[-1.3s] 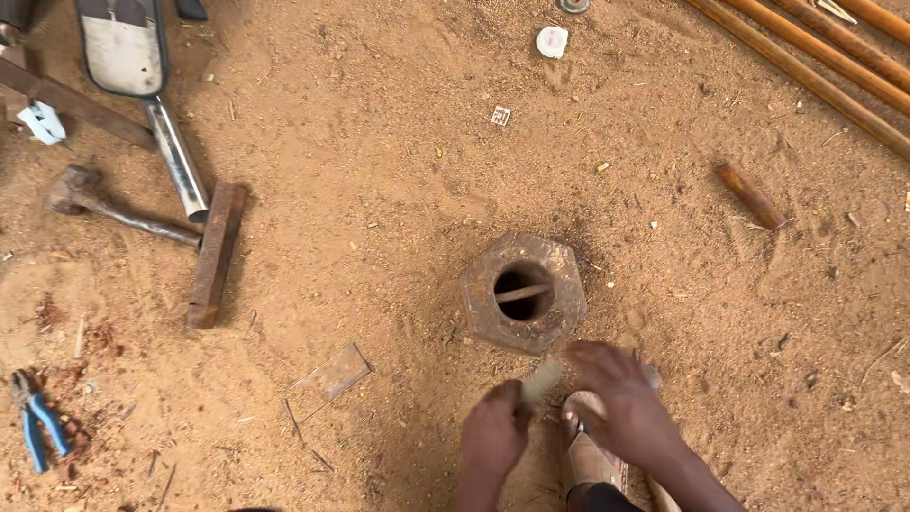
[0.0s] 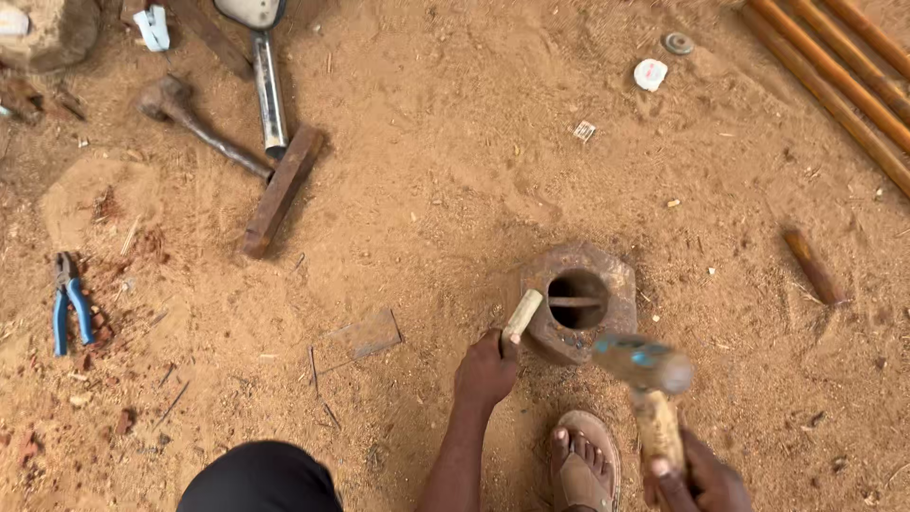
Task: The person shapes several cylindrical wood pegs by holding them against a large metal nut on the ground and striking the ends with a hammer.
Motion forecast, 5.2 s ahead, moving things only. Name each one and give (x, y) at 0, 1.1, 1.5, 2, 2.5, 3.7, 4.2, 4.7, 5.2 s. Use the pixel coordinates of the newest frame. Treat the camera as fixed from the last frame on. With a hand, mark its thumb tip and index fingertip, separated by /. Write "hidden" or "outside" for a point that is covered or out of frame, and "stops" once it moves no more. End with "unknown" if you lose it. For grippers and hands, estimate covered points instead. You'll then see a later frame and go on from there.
hammer with blue-marked head and wooden handle: (658, 424) (578, 333) (816, 288) (615, 310) (594, 331) (814, 356) (619, 350) (632, 433) (642, 438)
short pale cylindrical peg: (522, 316) (522, 306) (531, 310) (537, 309) (529, 303) (527, 304) (537, 315) (533, 344) (533, 314)
left hand: (507, 340)/(501, 335) (515, 334)/(504, 336) (536, 345)/(509, 335) (530, 337)/(513, 337) (524, 334)/(511, 332) (526, 341)/(510, 334) (533, 341)/(520, 340) (546, 346)/(532, 332) (525, 342)/(507, 327)
right hand: (657, 455)/(656, 422) (581, 344)/(606, 317) (788, 329)/(764, 310) (619, 329)/(617, 320) (578, 357)/(594, 339) (860, 345)/(810, 337) (612, 378)/(623, 366) (626, 463)/(650, 452) (631, 464)/(646, 471)

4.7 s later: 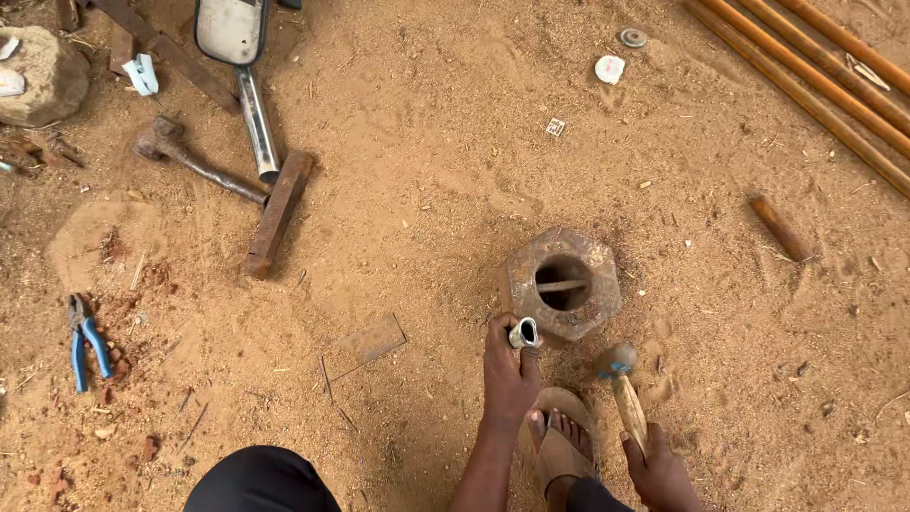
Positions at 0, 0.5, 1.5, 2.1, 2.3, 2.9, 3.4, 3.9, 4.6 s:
hammer with blue-marked head and wooden handle: (631, 412) (640, 416) (665, 251) (615, 280) (767, 291) (751, 245) (605, 276) (600, 309) (652, 401)
short pale cylindrical peg: (523, 334) (522, 307) (520, 293) (523, 297) (522, 297) (521, 301) (525, 298) (528, 306) (526, 319)
left hand: (535, 335)/(521, 323) (518, 335)/(499, 322) (525, 325)/(505, 321) (530, 325)/(511, 324) (529, 329)/(511, 327) (526, 322)/(509, 327) (529, 320)/(510, 324) (533, 325)/(513, 327) (529, 336)/(521, 327)
right hand: (628, 442)/(651, 429) (633, 441)/(648, 447) (651, 298)/(659, 268) (624, 311)/(635, 269) (748, 292)/(726, 268) (699, 284)/(691, 268) (606, 307)/(610, 285) (598, 328)/(598, 323) (645, 423)/(649, 424)

